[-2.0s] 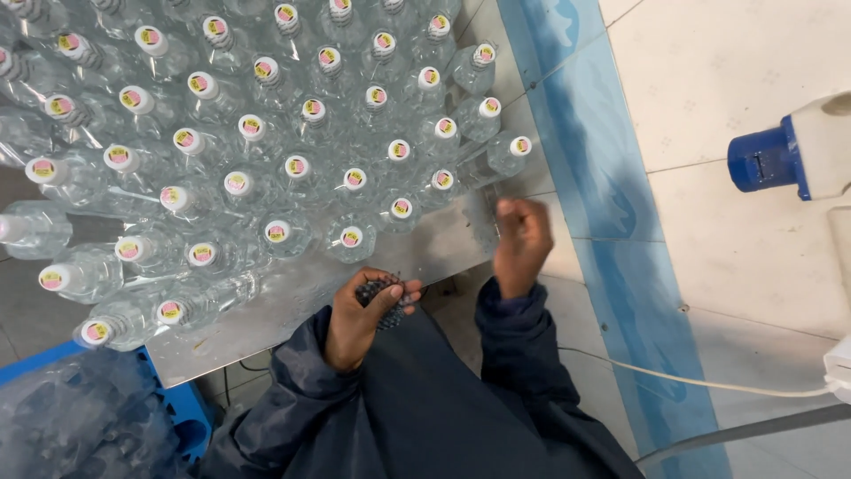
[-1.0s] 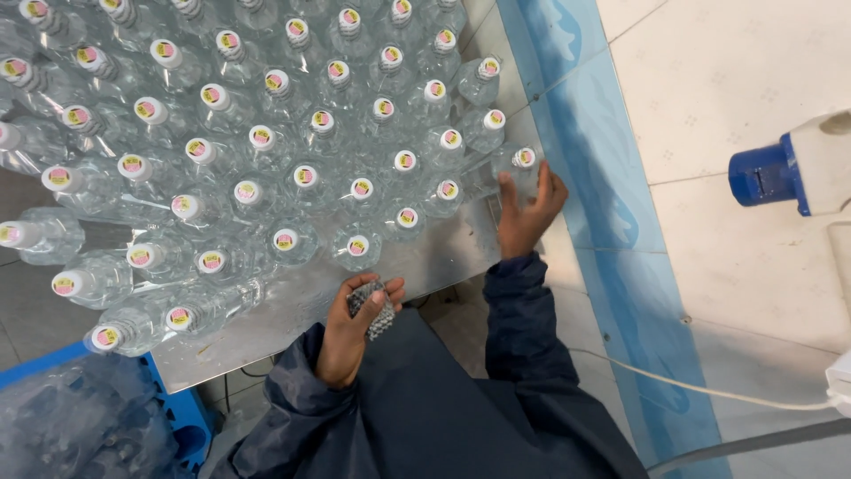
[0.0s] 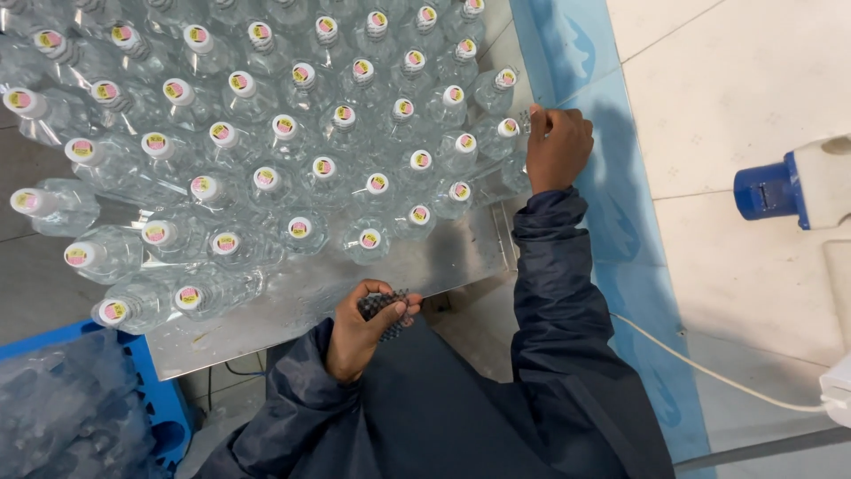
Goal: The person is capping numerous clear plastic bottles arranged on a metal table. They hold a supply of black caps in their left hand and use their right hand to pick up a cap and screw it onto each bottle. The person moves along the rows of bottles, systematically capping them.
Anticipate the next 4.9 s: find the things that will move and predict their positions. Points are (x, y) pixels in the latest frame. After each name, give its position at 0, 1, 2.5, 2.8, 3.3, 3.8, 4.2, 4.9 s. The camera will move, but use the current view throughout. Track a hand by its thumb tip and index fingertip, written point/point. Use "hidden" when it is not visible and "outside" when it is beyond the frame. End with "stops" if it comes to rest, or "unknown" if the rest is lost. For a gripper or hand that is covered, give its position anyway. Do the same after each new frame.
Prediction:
bundle of black-patterned cap seals: (383, 313) (375, 302) (361, 315) (346, 321) (248, 392) (234, 387) (299, 353) (308, 335)
left hand: (413, 300)/(407, 293) (392, 293)/(389, 275) (376, 299)/(375, 295) (360, 309)/(358, 298) (237, 382)/(233, 373) (232, 380)/(219, 366) (298, 337)/(289, 331) (321, 318)/(323, 306)
right hand: (538, 109)/(539, 132) (410, 267)/(418, 250) (492, 130)/(497, 166) (459, 128)/(477, 162) outside outside (292, 332)/(275, 321) (451, 141)/(464, 168)

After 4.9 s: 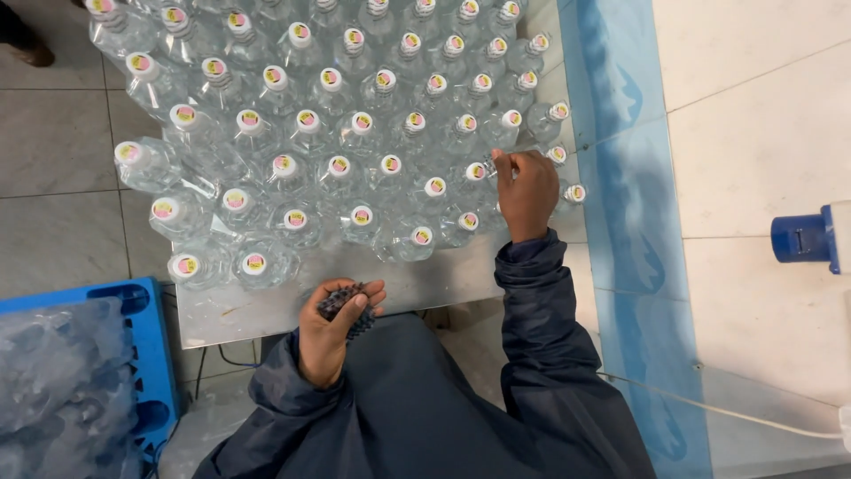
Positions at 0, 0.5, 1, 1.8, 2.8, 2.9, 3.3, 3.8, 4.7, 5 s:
bundle of black-patterned cap seals: (346, 309) (349, 309) (365, 296) (374, 322) (352, 308) (352, 308) (327, 310) (323, 309) stops
left hand: (360, 294)/(361, 284) (362, 295)/(363, 282) (379, 286)/(379, 271) (371, 331)/(383, 290) (367, 296)/(367, 277) (365, 296)/(371, 280) (339, 299)/(345, 281) (334, 297)/(342, 279) (333, 299)/(340, 282) (326, 295)/(332, 275)
right hand: (498, 150)/(505, 176) (463, 168)/(486, 168) (408, 252)/(425, 231) (539, 106)/(544, 133) (368, 269)/(372, 266) (397, 234)/(401, 235) (463, 157)/(481, 190) (461, 169)/(485, 201) (437, 185)/(459, 194) (412, 198)/(448, 172)

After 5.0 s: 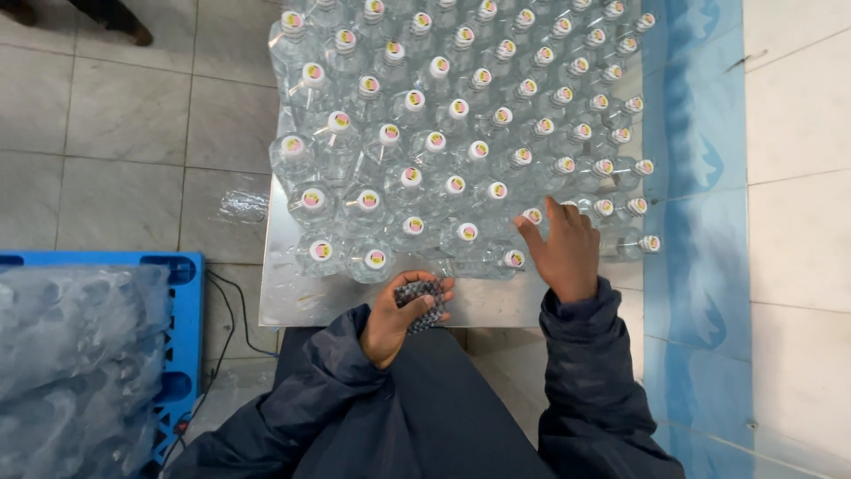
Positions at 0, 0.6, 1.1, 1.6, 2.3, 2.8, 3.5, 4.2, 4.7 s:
bundle of black-patterned cap seals: (420, 303) (394, 298) (364, 314) (367, 306) (361, 307) (382, 295) (378, 299) (365, 313) (359, 307)
left hand: (434, 294)/(436, 277) (406, 296)/(410, 273) (376, 299)/(379, 289) (375, 295)/(377, 280) (365, 292)/(367, 277) (388, 293)/(389, 270) (384, 291)/(382, 279) (382, 303)/(384, 293) (373, 295)/(377, 287)
right hand: (516, 222)/(547, 205) (452, 267)/(447, 262) (506, 219)/(507, 237) (464, 230)/(482, 225) (459, 233)/(488, 210) (400, 271)/(397, 273) (401, 287)/(394, 272) (509, 195)/(515, 210) (483, 168)/(496, 188)

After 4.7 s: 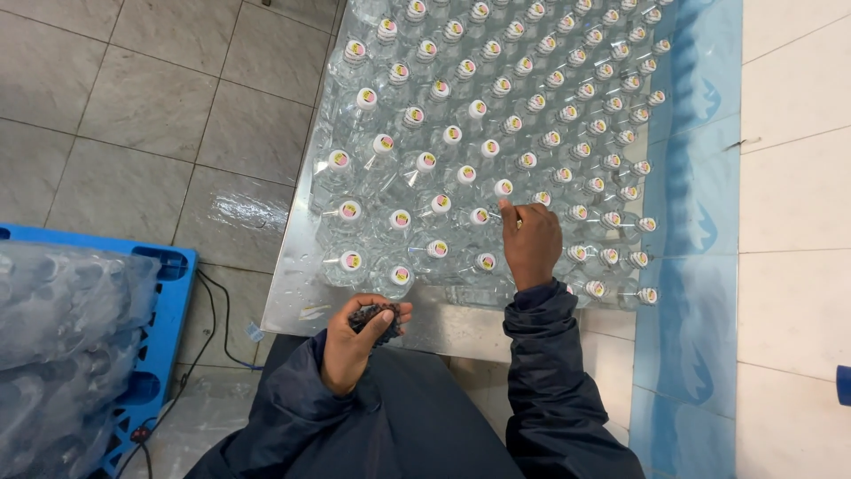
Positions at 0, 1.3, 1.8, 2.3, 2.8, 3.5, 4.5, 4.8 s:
bundle of black-patterned cap seals: (374, 322) (385, 318) (378, 314) (380, 322) (373, 314) (383, 309) (416, 319) (402, 314)
left hand: (389, 311)/(393, 304) (389, 310)/(393, 292) (384, 305)/(386, 290) (386, 309)/(389, 295) (377, 300)/(379, 290) (390, 309)/(395, 290) (434, 315)/(434, 302) (420, 307)/(419, 296)
right hand: (501, 203)/(510, 223) (481, 210)/(496, 213) (470, 211)/(490, 193) (473, 218)/(479, 201) (477, 221)/(474, 207) (463, 219)/(480, 194) (540, 216)/(543, 232) (520, 207)/(525, 218)

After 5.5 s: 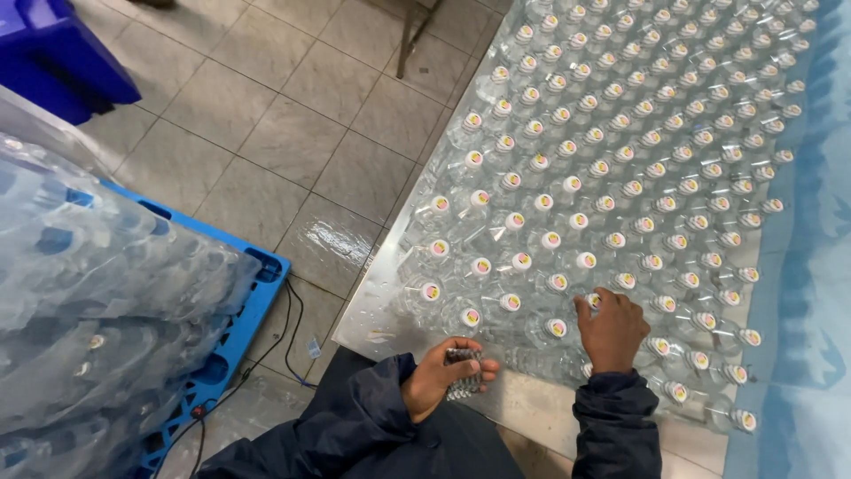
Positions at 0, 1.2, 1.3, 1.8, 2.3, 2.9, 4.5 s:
bundle of black-patterned cap seals: (463, 373) (466, 373) (468, 376) (452, 383) (423, 370) (416, 364) (410, 413)
black power cord with plug: hidden (299, 78) (299, 78) (299, 78) (299, 78) (299, 78) outside
left hand: (473, 364)/(479, 346) (489, 373)/(486, 365) (489, 379)/(484, 370) (475, 381)/(477, 377) (444, 366)/(448, 362) (433, 363)/(439, 351) (419, 431)/(431, 429)
right hand: (578, 300)/(596, 294) (504, 371)/(495, 370) (509, 373)/(500, 371) (570, 291)/(569, 310) (534, 246)/(541, 260) (514, 257)/(531, 256) outside

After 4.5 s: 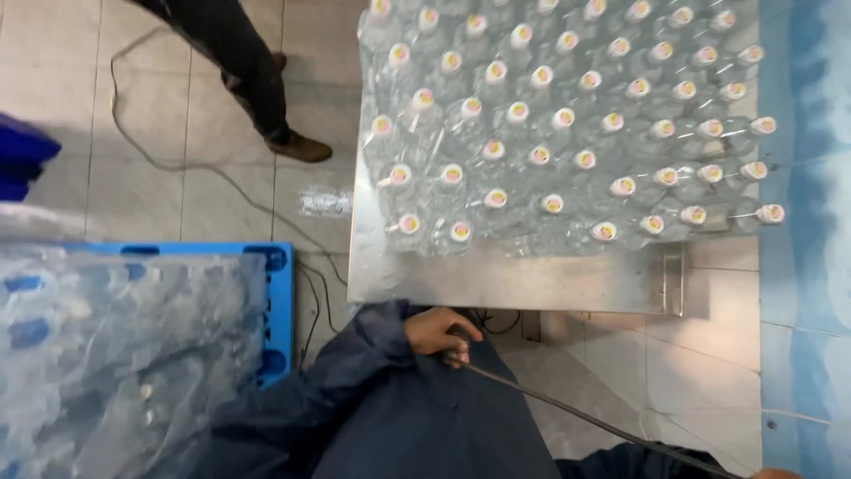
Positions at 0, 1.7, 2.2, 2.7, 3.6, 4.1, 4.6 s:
bundle of black-patterned cap seals: (456, 338) (461, 310) (416, 304) (446, 303) (424, 293) (428, 289) (438, 289)
black power cord with plug: (585, 416) hidden (244, 221) stops
left hand: (469, 351)/(481, 344) (471, 315)/(480, 309) (431, 294)/(432, 289) (453, 285)/(455, 274) (428, 284)/(435, 266) (441, 285)/(439, 273) (451, 285)/(450, 273)

